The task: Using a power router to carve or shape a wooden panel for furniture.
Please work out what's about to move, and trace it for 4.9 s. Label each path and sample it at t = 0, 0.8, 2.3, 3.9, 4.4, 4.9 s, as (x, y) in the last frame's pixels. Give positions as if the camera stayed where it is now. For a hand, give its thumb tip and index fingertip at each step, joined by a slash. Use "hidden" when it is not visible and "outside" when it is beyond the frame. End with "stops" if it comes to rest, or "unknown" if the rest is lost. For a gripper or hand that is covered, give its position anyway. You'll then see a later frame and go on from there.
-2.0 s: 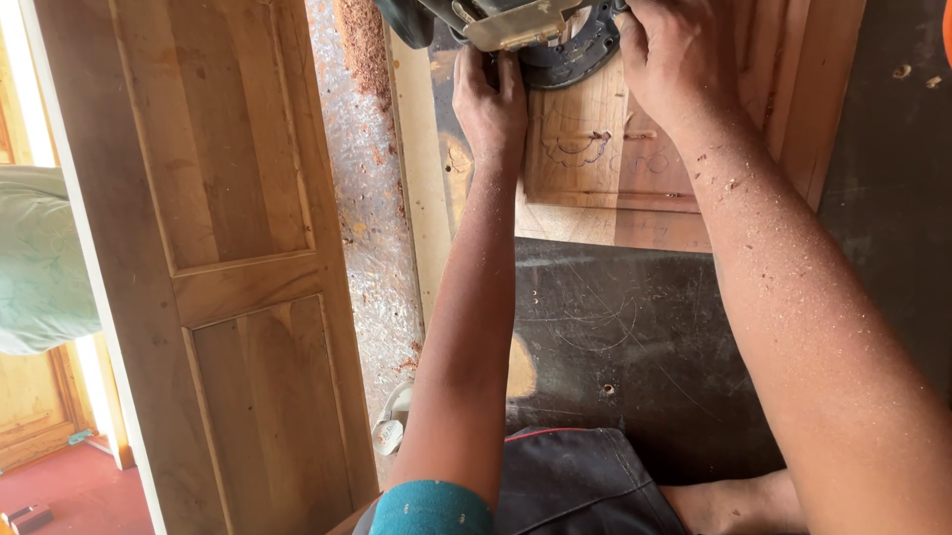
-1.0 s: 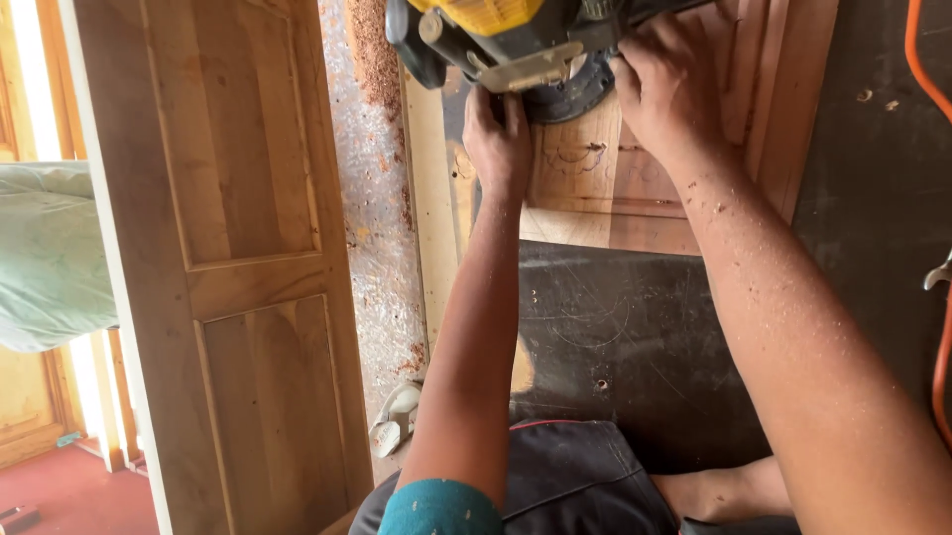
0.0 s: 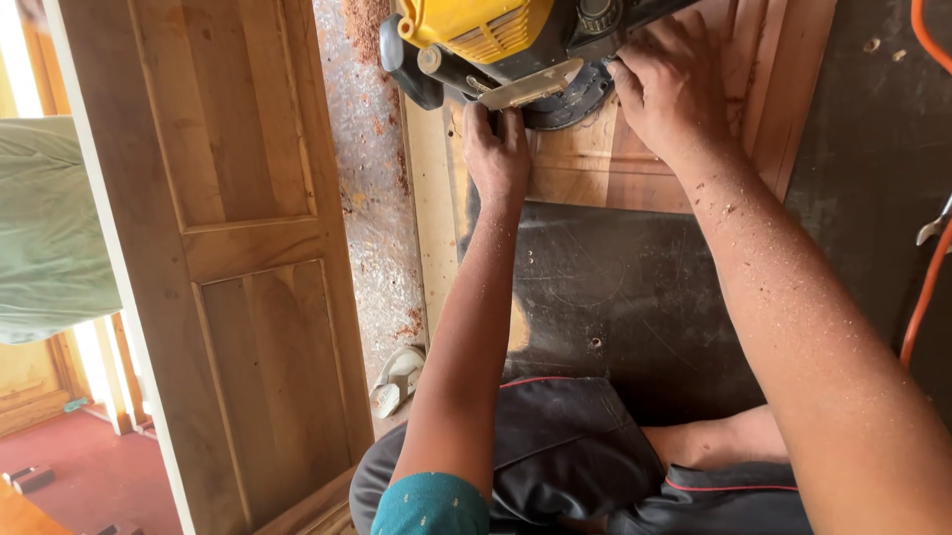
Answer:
yellow and black power router: (506, 39) (508, 47) (537, 26) outside outside outside
left hand: (509, 106)/(500, 109) (511, 86)/(502, 85) (514, 47)/(485, 22) outside outside outside

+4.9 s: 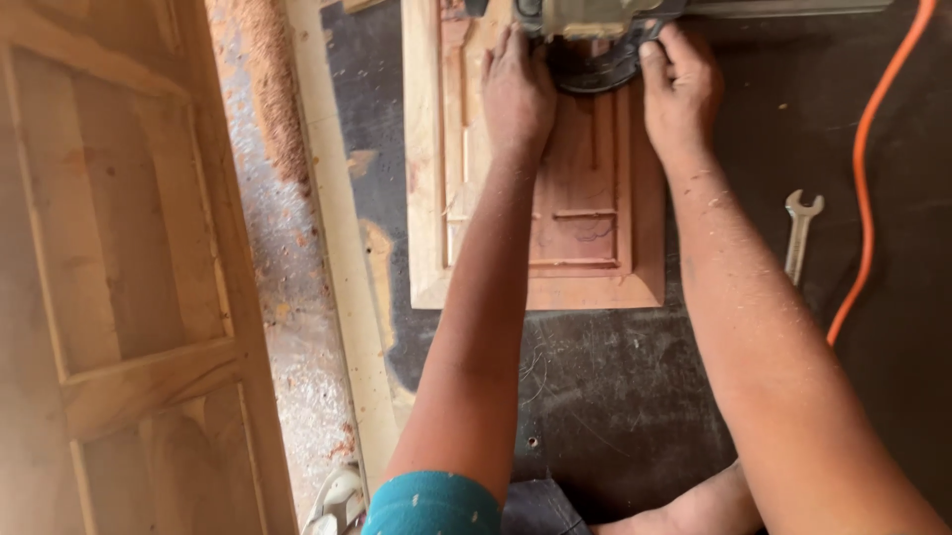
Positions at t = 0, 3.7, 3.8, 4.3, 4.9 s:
yellow and black power router: (586, 24) hidden (606, 69) (617, 47) (622, 30)
small carved wooden panel: (541, 122) (538, 180) (541, 179) (539, 184) (533, 173)
left hand: (536, 44)/(516, 14) (478, 142)/(480, 100) (481, 141)/(482, 101) (478, 152)/(480, 111) (511, 132)/(491, 100)

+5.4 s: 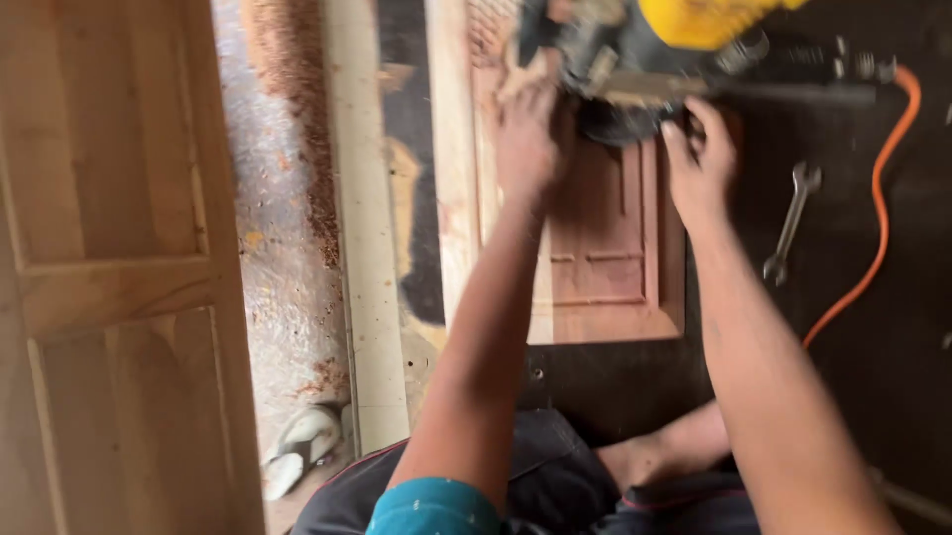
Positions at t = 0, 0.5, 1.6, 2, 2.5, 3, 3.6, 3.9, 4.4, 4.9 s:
yellow and black power router: (669, 42) (605, 56) (607, 54) (607, 56) (609, 60) (601, 62) (603, 60) (625, 82) (599, 80) (599, 83)
left hand: (560, 120)/(551, 80) (571, 111)/(561, 100) (569, 110)/(561, 91) (571, 110)/(561, 92) (580, 110)/(561, 90) (573, 111)/(562, 95) (571, 110)/(563, 97) (584, 122)/(564, 94) (573, 125)/(552, 102) (567, 142)/(549, 111)
right hand: (670, 135)/(689, 106) (673, 121)/(688, 100) (690, 121)/(704, 100) (692, 121)/(707, 100) (697, 119)/(712, 97) (687, 121)/(700, 103) (692, 120)/(702, 104) (684, 129)/(692, 114) (675, 138)/(687, 115) (683, 148)/(700, 122)

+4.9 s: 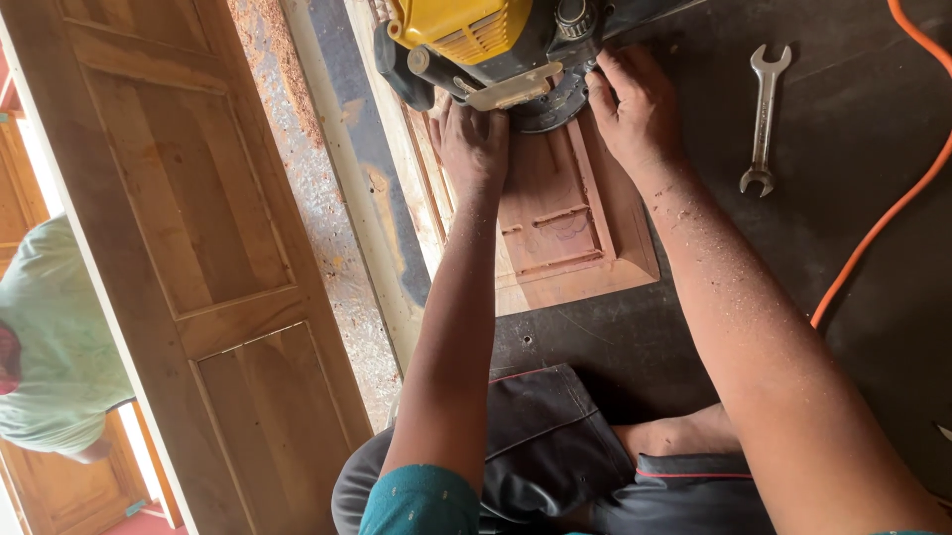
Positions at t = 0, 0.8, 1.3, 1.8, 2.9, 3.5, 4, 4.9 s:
yellow and black power router: (488, 45) (493, 63) (476, 42) (477, 33) (485, 27) (490, 25) (495, 34) (494, 32)
left hand: (499, 108)/(471, 86) (510, 115)/(480, 101) (491, 107)/(468, 89) (488, 92)/(465, 75) (491, 91)/(469, 74) (493, 94)/(474, 78) stops
right hand: (593, 74)/(593, 41) (595, 82)/(589, 56) (586, 63)/(585, 39) (584, 53)/(585, 29) (588, 63)/(590, 35) (596, 62)/(597, 32) (597, 75)/(601, 48) (601, 73)/(606, 48)

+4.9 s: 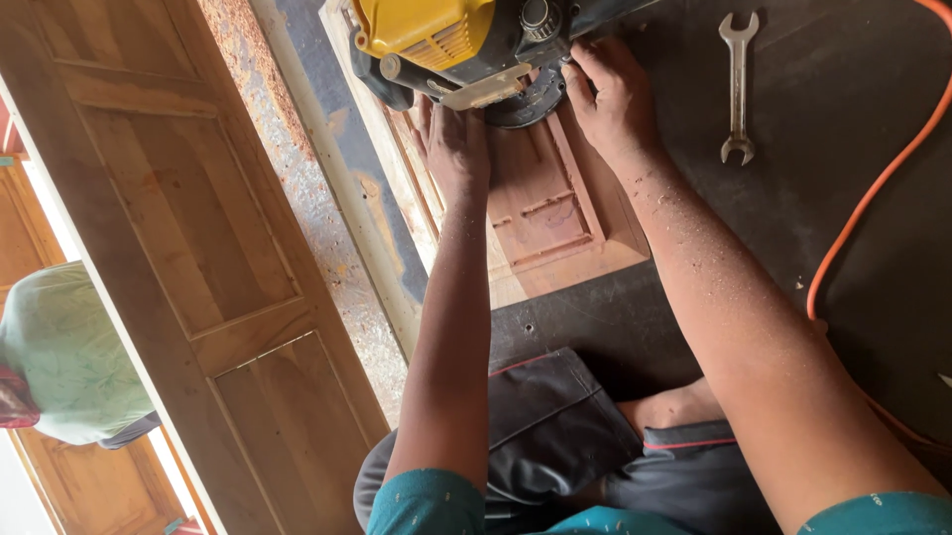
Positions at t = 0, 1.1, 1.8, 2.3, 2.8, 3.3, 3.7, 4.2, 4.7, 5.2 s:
yellow and black power router: (461, 42) (461, 51) (457, 54) (450, 48) (453, 42) (454, 34) (451, 29) (447, 21) (461, 39) (465, 38)
left hand: (474, 106)/(451, 85) (482, 120)/(458, 101) (480, 124)/(469, 120) (478, 114)/(468, 110) (475, 115)/(459, 103) (477, 111)/(466, 105) (478, 104)/(469, 100) (476, 100)/(466, 96) (484, 109)/(471, 100) (485, 114)/(472, 101)

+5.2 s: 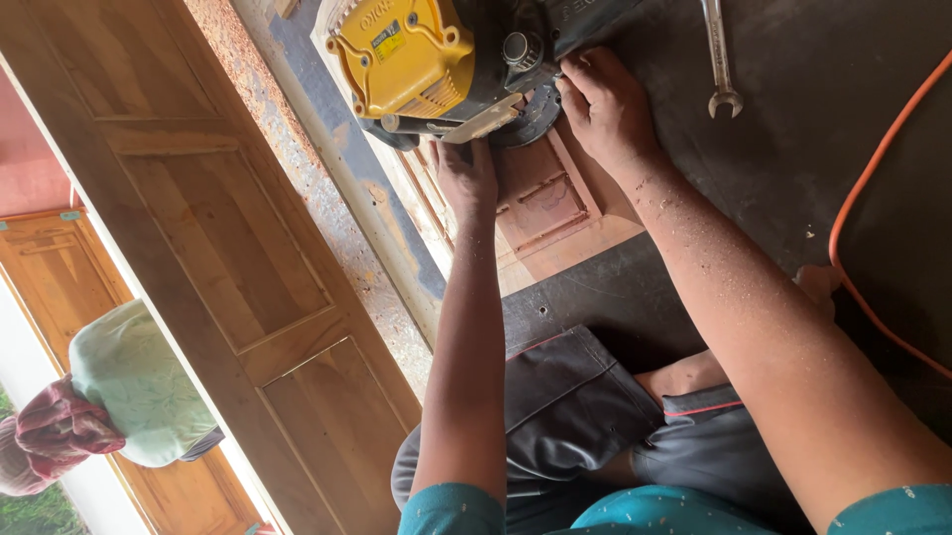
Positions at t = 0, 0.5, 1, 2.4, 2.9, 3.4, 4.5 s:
yellow and black power router: (446, 62) (450, 70) (452, 80) (461, 92) (453, 92) (449, 94) (445, 99)
left hand: (478, 129)/(465, 118) (481, 132)/(463, 120) (487, 141)/(475, 133) (493, 150)/(479, 139) (488, 149)/(474, 141) stops
right hand: (563, 78)/(561, 57) (566, 80)/(562, 57) (571, 88)/(562, 57) (577, 94)/(575, 69) (573, 95)/(572, 75) (571, 96)/(568, 71) (567, 98)/(565, 70)

